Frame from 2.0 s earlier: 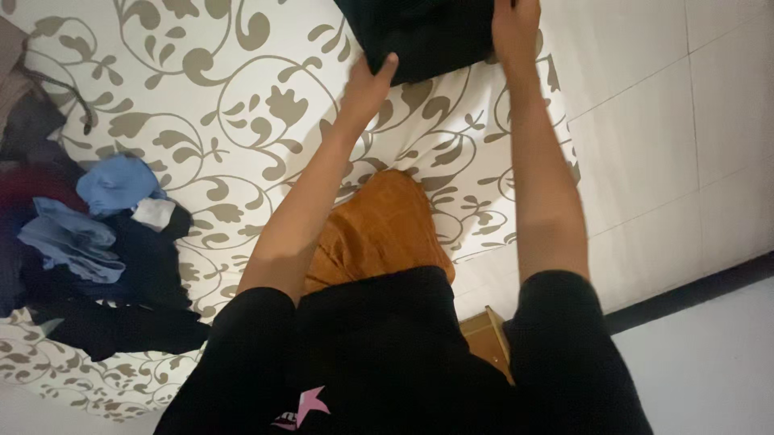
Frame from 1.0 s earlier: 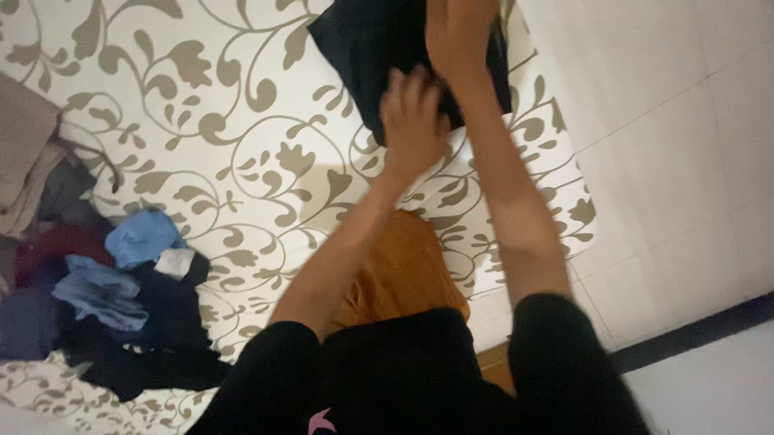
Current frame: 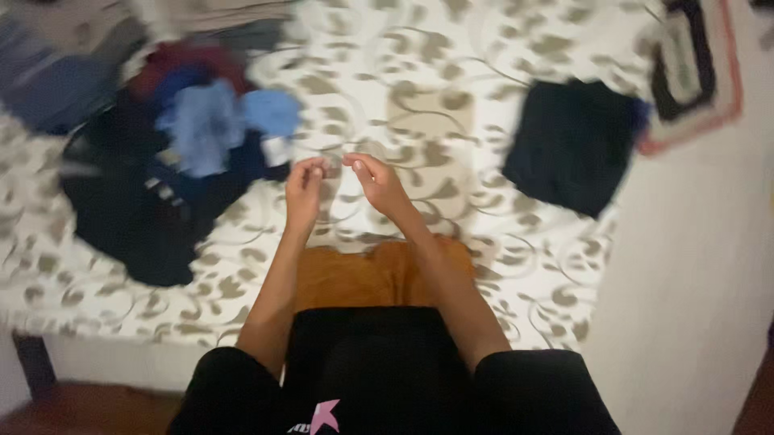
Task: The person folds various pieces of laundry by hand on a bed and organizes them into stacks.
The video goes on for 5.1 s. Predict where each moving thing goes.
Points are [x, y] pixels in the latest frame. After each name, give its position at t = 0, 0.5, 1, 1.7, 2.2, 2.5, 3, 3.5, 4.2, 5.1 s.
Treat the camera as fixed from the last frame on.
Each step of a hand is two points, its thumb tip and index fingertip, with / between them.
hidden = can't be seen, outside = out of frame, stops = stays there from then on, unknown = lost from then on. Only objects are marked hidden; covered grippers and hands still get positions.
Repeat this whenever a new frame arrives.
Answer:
black Adidas shorts with pink pockets: [111, 135] [111, 135] [111, 135] [111, 135] [106, 131] [99, 171] [324, 157] [373, 192] [358, 207] [388, 229]
left hand: [320, 171]/[324, 164] [101, 211]/[90, 202] [55, 181]/[2, 189] [57, 170]/[27, 189] [71, 171]/[36, 172] [50, 218]/[59, 207] [236, 188]/[270, 173] [307, 179]/[327, 169] [294, 273]/[302, 248] [348, 274]/[335, 246]
right hand: [359, 164]/[349, 159] [165, 184]/[161, 179] [63, 175]/[49, 159] [20, 171]/[13, 139] [23, 139]/[35, 143] [53, 163]/[58, 162] [304, 152]/[293, 140] [370, 193]/[363, 183] [397, 274]/[388, 263] [373, 309]/[371, 295]

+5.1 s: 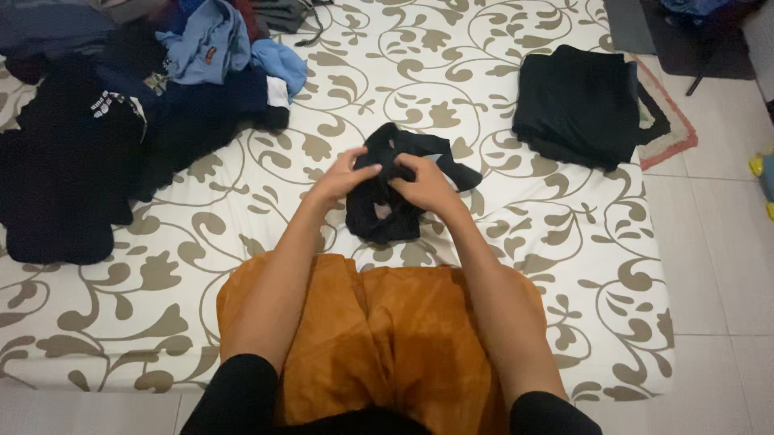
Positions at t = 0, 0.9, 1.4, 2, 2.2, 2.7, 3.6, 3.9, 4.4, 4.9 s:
black Adidas shorts with pink pockets: [402, 179] [379, 174] [386, 165] [390, 144] [388, 132] [399, 150] [421, 163] [414, 166] [404, 167] [389, 170]
left hand: [370, 167]/[357, 145] [322, 168]/[321, 144] [320, 156]/[322, 137] [332, 172]/[330, 160] [334, 158]/[334, 151] [383, 188]/[377, 158] [393, 206]/[387, 169] [384, 186]/[388, 184] [349, 158]/[359, 161] [326, 146]/[346, 148]
right hand: [402, 175]/[400, 157] [432, 157]/[422, 134] [460, 147]/[453, 125] [438, 176]/[441, 174] [445, 136]/[451, 128] [444, 155]/[446, 146] [404, 179]/[415, 167] [414, 182]/[400, 185] [378, 178]/[392, 178] [408, 166]/[413, 139]

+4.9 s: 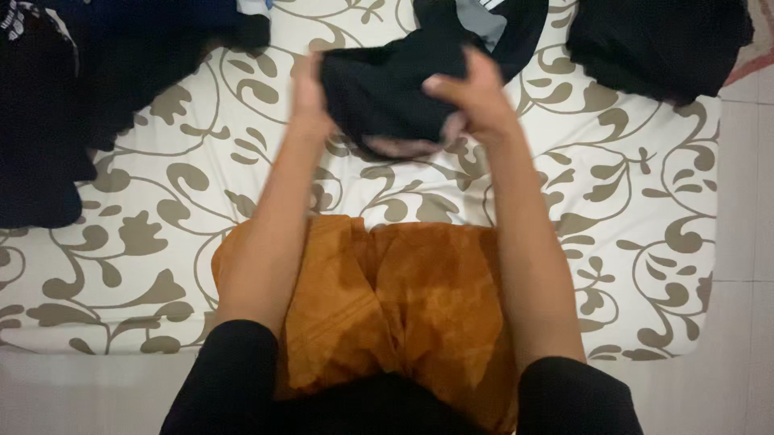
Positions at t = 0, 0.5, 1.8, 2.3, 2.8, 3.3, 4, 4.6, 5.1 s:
black Adidas shorts with pink pockets: [405, 87] [399, 58] [405, 66] [402, 62] [402, 67] [385, 62] [404, 80] [428, 65] [453, 86]
left hand: [316, 46]/[343, 47] [313, 49]/[304, 41] [367, 95]/[357, 49] [308, 66]/[317, 51] [324, 88]/[331, 41] [331, 77]/[304, 44] [325, 77]/[331, 40] [399, 116]/[407, 83] [418, 138]/[420, 108]
right hand: [436, 84]/[445, 39] [537, 34]/outside [434, 133]/[451, 61] [490, 35]/[495, 13] [461, 71]/[453, 42] [461, 75]/[460, 64] [486, 58]/[476, 50] [433, 88]/[438, 66] [442, 85]/[439, 69]

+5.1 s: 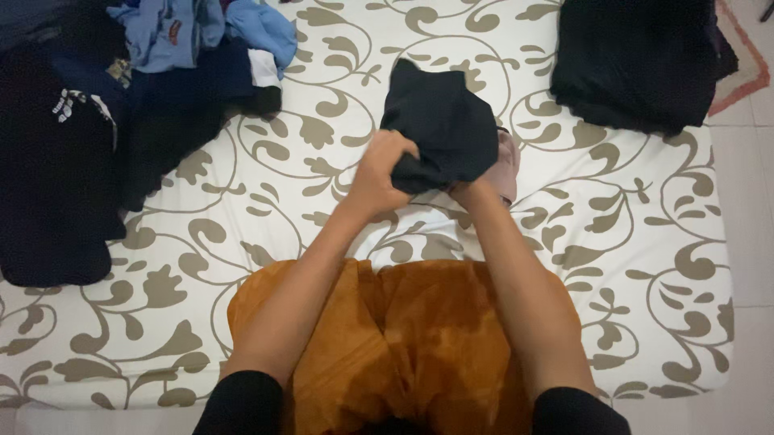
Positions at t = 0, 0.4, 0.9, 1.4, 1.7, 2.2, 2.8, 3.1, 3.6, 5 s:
black Adidas shorts with pink pockets: [441, 130] [449, 137] [439, 146] [428, 153] [423, 123] [399, 124] [406, 126] [404, 132] [414, 145] [415, 29]
left hand: [412, 176]/[411, 150] [424, 174]/[423, 156] [437, 190]/[444, 154] [358, 135]/[362, 128] [367, 119]/[381, 122] [374, 120]/[373, 100] [403, 160]/[394, 136] [392, 148]/[371, 130] [378, 134]/[375, 126] [312, 78]/[304, 53]
right hand: [433, 130]/[430, 117] [433, 137]/[429, 127] [427, 145]/[417, 138] [414, 143]/[407, 143] [480, 81]/[460, 76] [402, 147]/[426, 90] [443, 118]/[441, 104] [441, 119]/[432, 111] [389, 163]/[402, 118] [548, 54]/[555, 4]

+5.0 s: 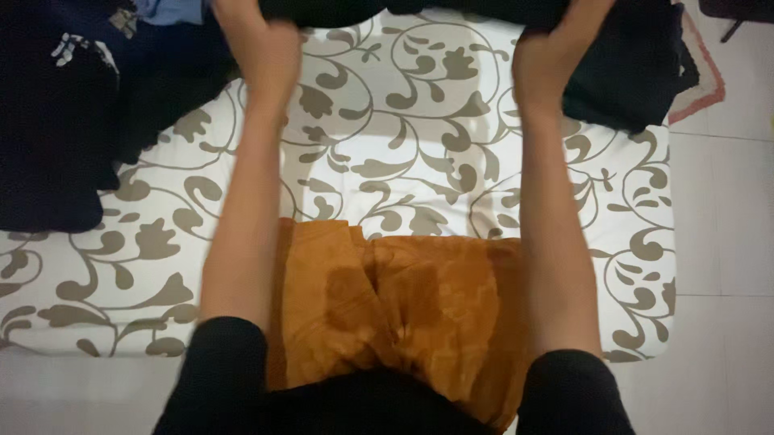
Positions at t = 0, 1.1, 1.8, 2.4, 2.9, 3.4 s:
black Adidas shorts with pink pockets: [411, 7] [405, 104] [419, 137] [427, 142] [423, 139] [396, 124]
left hand: [297, 53]/[289, 24] [337, 108]/[348, 113] [392, 163]/[407, 131] [417, 187]/[409, 157] [373, 136]/[370, 112] [311, 94]/[338, 94]
right hand: [547, 47]/outside [488, 119]/[499, 97] [424, 147]/[432, 135] [435, 135]/[432, 131] [385, 141]/[379, 135] [484, 96]/[500, 85]

